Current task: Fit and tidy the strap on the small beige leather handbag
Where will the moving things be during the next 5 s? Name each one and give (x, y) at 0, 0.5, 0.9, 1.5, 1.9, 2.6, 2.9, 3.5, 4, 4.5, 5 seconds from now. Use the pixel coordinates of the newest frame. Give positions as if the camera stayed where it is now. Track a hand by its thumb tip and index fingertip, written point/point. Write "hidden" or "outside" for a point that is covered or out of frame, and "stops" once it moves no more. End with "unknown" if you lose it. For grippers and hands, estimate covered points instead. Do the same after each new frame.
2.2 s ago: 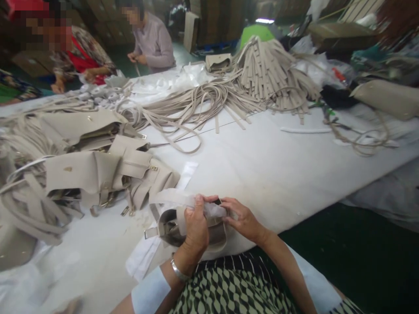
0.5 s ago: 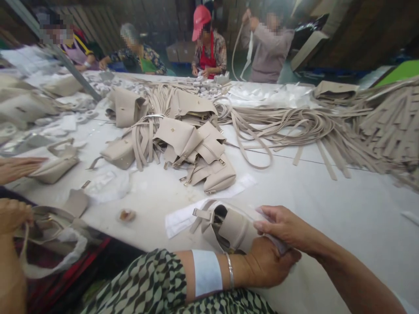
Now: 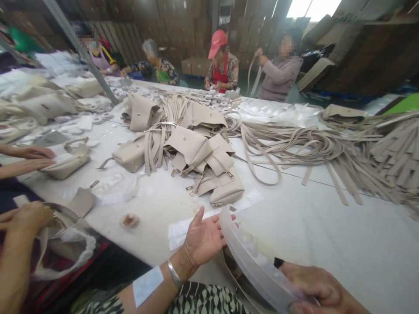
small beige leather handbag: (252, 279) (253, 260) (244, 268) stops
beige leather strap: (252, 262) (219, 232) (177, 232) (173, 218) (214, 234) (228, 241) (241, 247) (250, 268) (244, 250) (234, 247) (232, 239)
translucent strap sleeve: (262, 272) (214, 254) (100, 268) (194, 246) (265, 275) (314, 313) outside outside (306, 296) (310, 305) (301, 293)
left hand: (207, 208)/(231, 215) (214, 209)/(224, 218) (168, 244)/(190, 229) (128, 177)/(141, 184) (176, 193)/(181, 198) (179, 194)/(186, 197) (186, 197)/(190, 199) (218, 213)/(222, 214) (212, 207)/(213, 209) (204, 207)/(204, 208) (199, 211)/(195, 215)
right hand: (288, 303)/(296, 313) (269, 241)/(262, 219) (147, 208)/(159, 215) (189, 237)/(206, 247) (275, 294)/(267, 267) (287, 305)/outside outside outside (275, 274)/(262, 274) (252, 261)/(254, 269) (253, 251)/(256, 256)

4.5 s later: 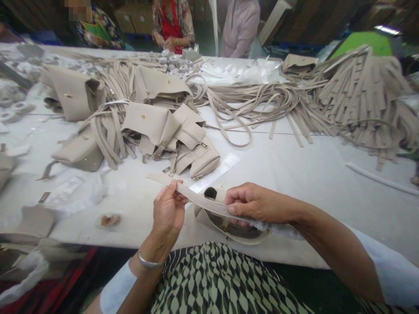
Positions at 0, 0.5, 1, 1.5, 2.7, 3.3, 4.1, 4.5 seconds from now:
small beige leather handbag: (229, 222) (229, 222) (229, 222) (243, 219) (233, 216) (240, 220) (238, 216) (235, 215)
beige leather strap: (213, 206) (211, 200) (212, 201) (226, 221) (219, 202) (239, 210) (247, 215) (244, 218)
translucent strap sleeve: (275, 228) (270, 219) (279, 221) (317, 246) stops
left hand: (178, 180)/(180, 181) (174, 186)/(171, 191) (172, 185)/(168, 191) (211, 192)/(213, 200) (183, 198)/(186, 190) (206, 201)/(211, 185) (213, 199)/(208, 182) (204, 178)/(201, 190)
right hand: (229, 211)/(231, 217) (231, 203)/(233, 207) (250, 216)/(239, 215) (175, 189)/(173, 178) (192, 190)/(201, 202) (213, 192)/(223, 202) (214, 195)/(208, 183) (212, 193)/(212, 189)

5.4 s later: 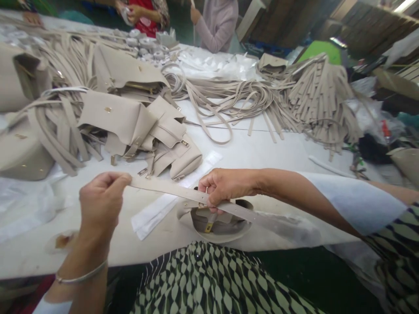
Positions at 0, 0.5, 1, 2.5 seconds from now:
small beige leather handbag: (216, 218) (227, 224) (221, 224) (222, 215)
beige leather strap: (200, 197) (224, 206) (205, 201) (213, 207)
translucent strap sleeve: (291, 229) (291, 229) (291, 229) (251, 212)
right hand: (215, 209)/(206, 204) (215, 214)/(205, 208) (223, 211)/(211, 204) (241, 211)/(237, 219)

